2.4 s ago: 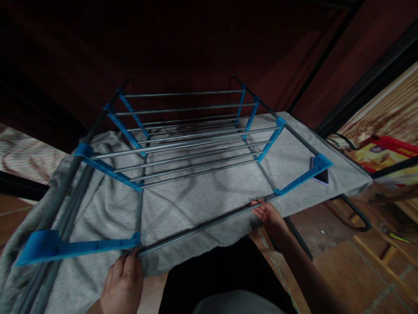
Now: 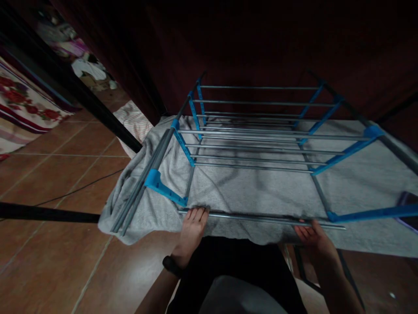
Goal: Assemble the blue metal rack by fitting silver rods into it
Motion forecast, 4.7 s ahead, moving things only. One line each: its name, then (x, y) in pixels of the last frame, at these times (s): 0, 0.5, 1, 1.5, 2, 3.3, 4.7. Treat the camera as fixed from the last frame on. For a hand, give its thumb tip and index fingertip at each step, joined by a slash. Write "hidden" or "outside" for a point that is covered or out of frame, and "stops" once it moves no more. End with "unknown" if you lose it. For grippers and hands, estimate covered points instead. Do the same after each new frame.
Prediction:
left hand: (201, 219)/(209, 211) (206, 218)/(214, 210) (210, 217)/(218, 209) (210, 217)/(218, 208) (210, 216)/(217, 208) (209, 215)/(215, 207) (200, 212)/(202, 205)
right hand: (311, 221)/(307, 220) (311, 223)/(308, 222) (313, 230)/(313, 223) (307, 223)/(307, 224) stops

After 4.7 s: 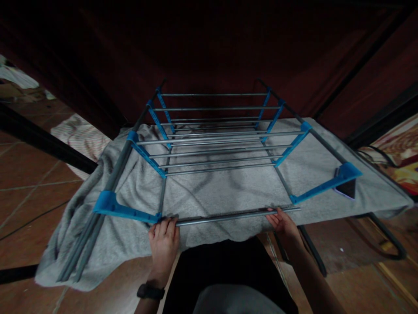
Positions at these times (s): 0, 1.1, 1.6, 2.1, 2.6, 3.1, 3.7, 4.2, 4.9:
left hand: (176, 227)/(178, 218) (159, 234)/(161, 227) (157, 231)/(156, 226) (155, 230)/(155, 227) (157, 229)/(156, 227) (158, 228)/(157, 228) (157, 228)/(157, 228) (157, 229)/(154, 230) (164, 229)/(161, 228)
right hand: (276, 209)/(276, 210) (276, 209)/(276, 211) (276, 209)/(277, 211) (276, 209)/(276, 210) (275, 209)/(276, 210) (275, 209)/(276, 209) (276, 209)/(277, 211) (278, 210)/(277, 209) (285, 210)/(285, 211)

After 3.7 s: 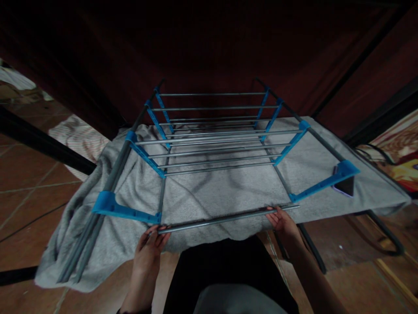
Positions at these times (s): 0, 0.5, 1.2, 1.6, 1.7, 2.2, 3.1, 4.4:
silver metal rod: (226, 219) (227, 219) (233, 219) (237, 217) (238, 216) (238, 215) (220, 219) (156, 192)
left hand: (157, 228)/(156, 228) (156, 229)/(154, 230) (164, 229)/(160, 228) (173, 222)/(168, 219) (173, 220)/(171, 218) (172, 219)/(167, 211) (175, 225)/(172, 223) (213, 201)/(207, 185)
right hand: (275, 207)/(276, 209) (277, 208)/(277, 208) (284, 208)/(284, 210) (286, 211)/(287, 210) (285, 211)/(285, 210) (287, 213)/(289, 212) (278, 210)/(279, 209) (242, 216)/(238, 216)

